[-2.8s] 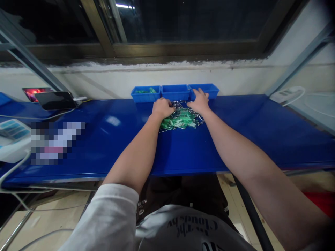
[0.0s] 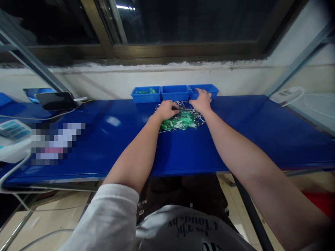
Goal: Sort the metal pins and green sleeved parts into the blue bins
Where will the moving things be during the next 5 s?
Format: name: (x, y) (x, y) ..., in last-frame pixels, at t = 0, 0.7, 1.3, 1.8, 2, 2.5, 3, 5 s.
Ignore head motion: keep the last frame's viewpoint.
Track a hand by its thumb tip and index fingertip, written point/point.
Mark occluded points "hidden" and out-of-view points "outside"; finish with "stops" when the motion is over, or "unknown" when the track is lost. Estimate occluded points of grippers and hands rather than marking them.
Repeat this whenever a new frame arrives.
left hand: (178, 112)/(180, 111) (178, 111)/(180, 112) (177, 103)/(178, 101) (177, 101)/(177, 101) (177, 102)/(178, 101) (175, 114)/(178, 111) (176, 111)/(177, 111) (175, 106)/(179, 105)
right hand: (189, 100)/(195, 89) (182, 104)/(179, 100) (179, 104)/(177, 103) (178, 102)/(179, 101) (179, 100)/(180, 100) (193, 99)/(196, 89) (188, 100)/(189, 91) (198, 96)/(201, 84)

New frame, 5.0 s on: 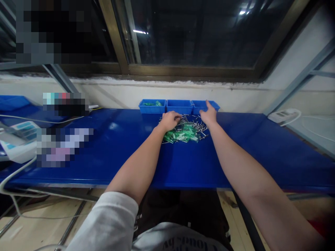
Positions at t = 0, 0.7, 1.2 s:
right hand: (200, 111)/(203, 101) (182, 123)/(183, 122) (183, 121)/(183, 120)

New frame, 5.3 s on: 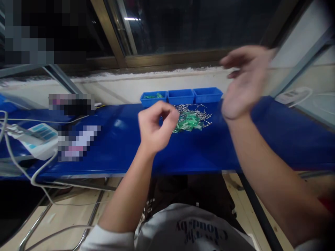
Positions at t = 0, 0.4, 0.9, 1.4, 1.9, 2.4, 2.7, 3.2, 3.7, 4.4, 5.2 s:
silver metal pin: hidden hidden hidden hidden (182, 103) (180, 104) (197, 91) hidden hidden hidden hidden
left hand: (177, 112)/(178, 121) (179, 106)/(179, 108) (181, 110)/(182, 112) (175, 111)/(177, 109) (180, 109)/(182, 109) (177, 107)/(177, 113) (175, 107)/(173, 102) (182, 111)/(176, 107) (182, 113)/(181, 111) (179, 112)/(181, 110) (179, 106)/(181, 105)

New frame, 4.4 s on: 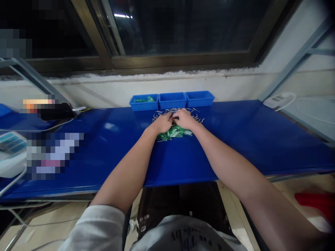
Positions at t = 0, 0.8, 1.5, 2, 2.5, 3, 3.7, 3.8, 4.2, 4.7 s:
silver metal pin: hidden (173, 109) (193, 96) hidden hidden hidden hidden hidden hidden hidden
silver metal pin: hidden hidden hidden hidden hidden hidden hidden (173, 114) (173, 110) (187, 101)
left hand: (172, 117)/(173, 114) (171, 111)/(174, 110) (162, 110)/(160, 108) (170, 114)/(166, 112) (170, 117)/(169, 113) (170, 119)/(170, 118) (169, 118)/(171, 118) (170, 117)/(172, 115) (169, 113)/(171, 114) (168, 113)/(168, 108)
right hand: (173, 119)/(171, 121) (174, 109)/(173, 112) (189, 107)/(193, 95) (186, 110)/(191, 95) (174, 118)/(174, 119) (175, 120)/(173, 119) (174, 118)/(173, 120) (174, 115)/(174, 118) (174, 111)/(174, 111) (184, 106)/(185, 99)

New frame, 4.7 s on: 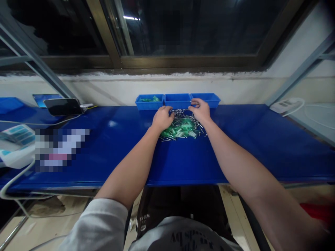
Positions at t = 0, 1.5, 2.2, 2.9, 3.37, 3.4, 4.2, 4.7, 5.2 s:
silver metal pin: hidden hidden (177, 113) (178, 110) (186, 103) (188, 102) hidden hidden hidden
left hand: (173, 113)/(173, 109) (173, 119)/(177, 120) (173, 113)/(174, 114) (176, 114)/(177, 116) (175, 112)/(175, 109) (175, 112)/(175, 109) (176, 118)/(177, 117) (175, 120)/(177, 118) (174, 120)/(176, 122)
right hand: (189, 107)/(190, 100) (178, 121)/(176, 121) (179, 114)/(178, 116) (179, 109)/(181, 113) (186, 107)/(187, 103) (187, 107)/(188, 102) (179, 118)/(179, 116) (179, 120)/(176, 120) (179, 120)/(176, 119)

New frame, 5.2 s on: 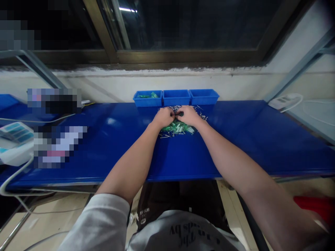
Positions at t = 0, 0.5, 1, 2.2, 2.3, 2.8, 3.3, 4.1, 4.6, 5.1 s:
silver metal pin: hidden hidden hidden hidden hidden hidden hidden (177, 105) (192, 95) hidden
left hand: (173, 117)/(175, 119) (174, 110)/(176, 110) (174, 108)/(175, 107) (173, 114)/(175, 114) (172, 114)/(175, 114) (172, 114)/(174, 114) (171, 109)/(173, 110) (172, 105)/(174, 108) (170, 107)/(172, 106) (171, 110)/(172, 109)
right hand: (177, 117)/(175, 116) (178, 111)/(175, 113) (180, 107)/(179, 106) (178, 115)/(178, 115) (178, 115)/(177, 116) (177, 116)/(176, 117) (178, 113)/(177, 113) (179, 107)/(179, 105) (190, 105)/(191, 93) (190, 104)/(194, 91)

